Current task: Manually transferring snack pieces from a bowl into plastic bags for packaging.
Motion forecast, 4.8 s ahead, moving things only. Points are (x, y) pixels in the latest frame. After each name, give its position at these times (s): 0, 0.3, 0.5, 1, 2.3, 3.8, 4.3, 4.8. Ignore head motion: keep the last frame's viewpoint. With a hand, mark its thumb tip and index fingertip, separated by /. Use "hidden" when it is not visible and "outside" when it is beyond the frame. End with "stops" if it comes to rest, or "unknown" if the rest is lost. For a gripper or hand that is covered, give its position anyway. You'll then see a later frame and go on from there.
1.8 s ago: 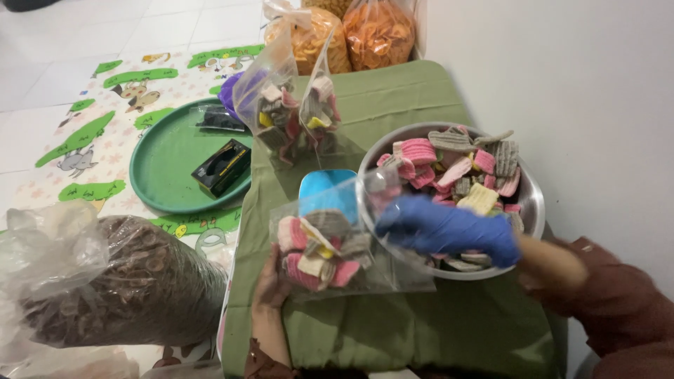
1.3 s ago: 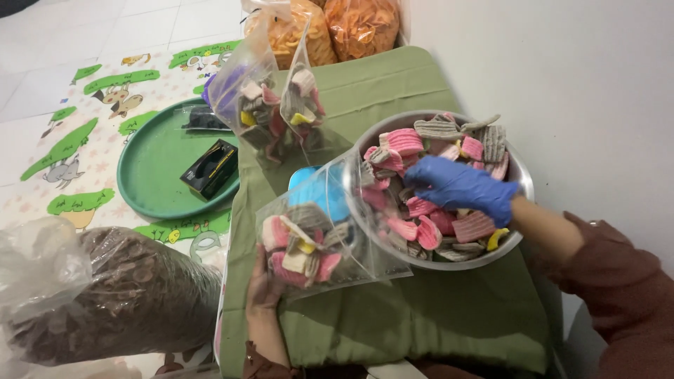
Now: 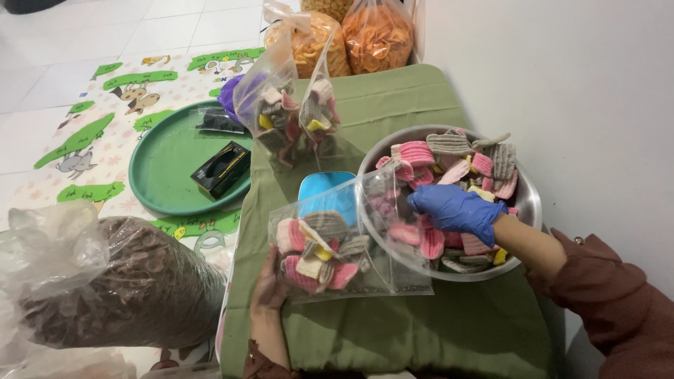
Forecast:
clear zip bag of snacks: (334, 245) (334, 246) (334, 246) (333, 246) (331, 245) (327, 239) (321, 234) (316, 228)
pink ridged cracker: hidden hidden hidden hidden (411, 226) (393, 214) (434, 204) hidden
left hand: (269, 242)/(298, 235) (269, 242)/(298, 234) (269, 243)/(297, 235) (269, 243)/(298, 235) (266, 239)/(300, 233) (267, 242)/(298, 235) (262, 242)/(291, 233) (261, 245)/(281, 229)
right hand: (428, 218)/(423, 211) (429, 224)/(424, 210) (434, 222)/(427, 211) (428, 218)/(417, 208) (420, 212)/(399, 197) (405, 202)/(397, 189) (443, 184)/(431, 178) (419, 220)/(406, 214)

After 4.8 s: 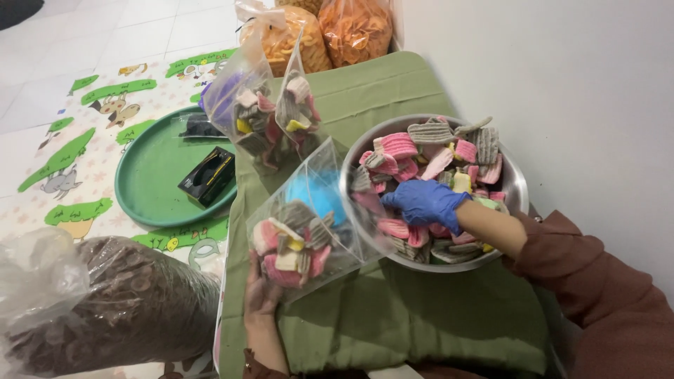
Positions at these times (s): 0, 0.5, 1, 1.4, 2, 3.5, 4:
clear zip bag of snacks: (305, 228) (306, 232) (310, 234) (314, 235) (322, 242) (325, 246) (330, 249)
grey ridged cracker: hidden (398, 194) (402, 205) (373, 219) (356, 215) (325, 218) (313, 222)
left hand: (250, 252)/(270, 233) (251, 251)/(276, 235) (253, 252)/(276, 235) (254, 248)/(283, 234) (254, 247)/(289, 237) (261, 249)/(287, 239) (264, 249)/(288, 240)
right hand: (407, 212)/(395, 207) (403, 200)/(409, 197) (425, 236)/(401, 196) (389, 238)/(366, 221) (384, 223)/(358, 223) (349, 229)/(334, 218) (331, 231)/(308, 221)

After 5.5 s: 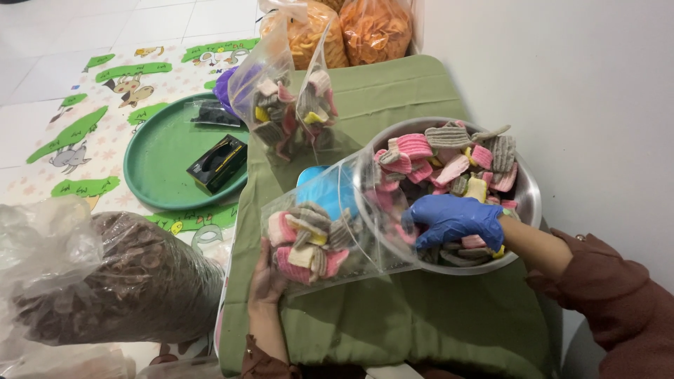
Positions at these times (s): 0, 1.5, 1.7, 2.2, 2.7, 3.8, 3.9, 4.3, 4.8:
clear zip bag of snacks: (322, 232) (314, 223) (315, 224) (316, 225) (321, 226) (333, 239) (334, 240) (332, 238) (321, 228)
large pink ridged cracker: (413, 146) (406, 149) (407, 149) (428, 178) (436, 166) (348, 208) (344, 208) (341, 211) (324, 205)
right hand: (415, 247)/(415, 236) (422, 184)/(400, 149) (416, 174)/(413, 154) (431, 186)/(429, 167) (427, 171)/(430, 155) (373, 226)/(351, 216) (371, 229)/(356, 223) (372, 225)/(357, 221) (376, 228)/(360, 209)

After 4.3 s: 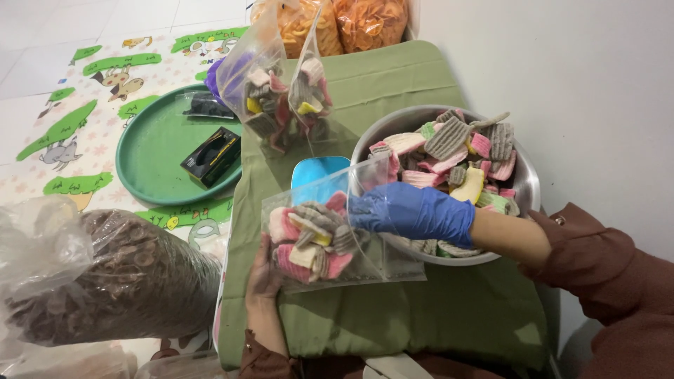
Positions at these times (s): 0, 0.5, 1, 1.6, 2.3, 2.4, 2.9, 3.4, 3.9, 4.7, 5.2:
clear zip bag of snacks: (327, 232) (316, 222) (308, 217) (313, 218) (316, 220) (316, 221) (327, 230) (328, 231) (329, 232) (307, 215) (310, 215)
large pink ridged cracker: (336, 204) (318, 199) (307, 193) (312, 196) (314, 197) (314, 197) (329, 205) hidden hidden hidden hidden
cream and pink ridged cracker: (404, 142) (404, 142) (404, 143) (398, 143) (399, 178) (382, 192) (348, 189) (329, 197) (329, 202) (298, 187) (302, 189)
right hand: (367, 217)/(352, 215) (370, 221)/(354, 203) (417, 151)/(409, 130) (414, 150)/(413, 143) (433, 184)/(420, 171) (420, 203)/(398, 193) (387, 212)/(365, 208) (363, 215)/(343, 210) (363, 229)/(350, 217) (422, 148)/(406, 139) (407, 173)/(404, 156)

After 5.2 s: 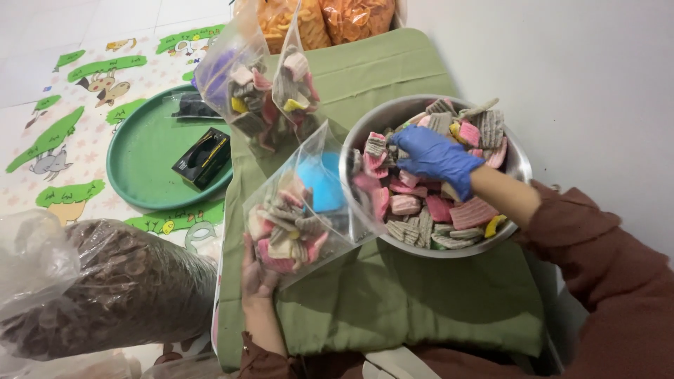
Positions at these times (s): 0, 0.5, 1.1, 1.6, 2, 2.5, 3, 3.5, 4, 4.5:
grey ridged cracker: hidden hidden hidden hidden hidden (407, 148) (438, 192) stops
small grey and green cracker pieces: hidden hidden hidden hidden hidden hidden hidden hidden (394, 146) (371, 168)
right hand: (398, 166)/(394, 149) (388, 171)/(388, 146) (388, 161)/(387, 145) (393, 149)/(388, 140) (397, 149)/(393, 142) (416, 159)/(417, 147) (422, 167)/(422, 158) (380, 174)/(375, 158) (392, 153)/(385, 143) (368, 169)/(361, 151)

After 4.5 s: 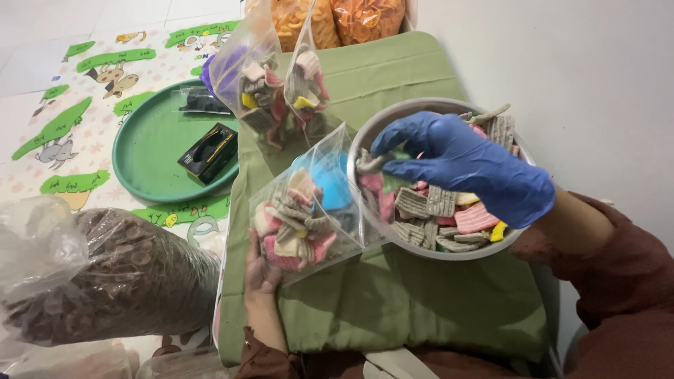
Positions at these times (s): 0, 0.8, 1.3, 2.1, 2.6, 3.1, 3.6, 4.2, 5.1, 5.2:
clear zip bag of snacks: (307, 214) (295, 205) (298, 209) (302, 211) (303, 211) (303, 211) (304, 212) (306, 212) (312, 217) (311, 217)
cream and pink ridged cracker: (300, 185) (279, 181) (286, 186) (292, 189) (292, 188) (293, 189) (293, 190) (298, 187) (306, 191) (306, 191)
small grey and green cracker pieces: (381, 166) (309, 200) (319, 201) (327, 203) (327, 203) (328, 204) (328, 205) (332, 206) (343, 214) (343, 214)
pale pink curled cracker: hidden hidden hidden hidden (395, 177) (409, 159) (450, 137) (432, 176) (374, 183) (377, 176)
grey ridged cracker: hidden hidden hidden hidden hidden hidden (418, 144) (370, 166) (323, 223) (324, 225)
right hand: (378, 168)/(371, 150) (394, 139)/(383, 135) (409, 183)/(391, 177) (403, 183)/(390, 179) (405, 179)/(393, 180) (419, 162)/(401, 160) (453, 141)/(426, 135) (420, 198)/(390, 169) (379, 184)/(355, 181) (396, 180)/(375, 180)

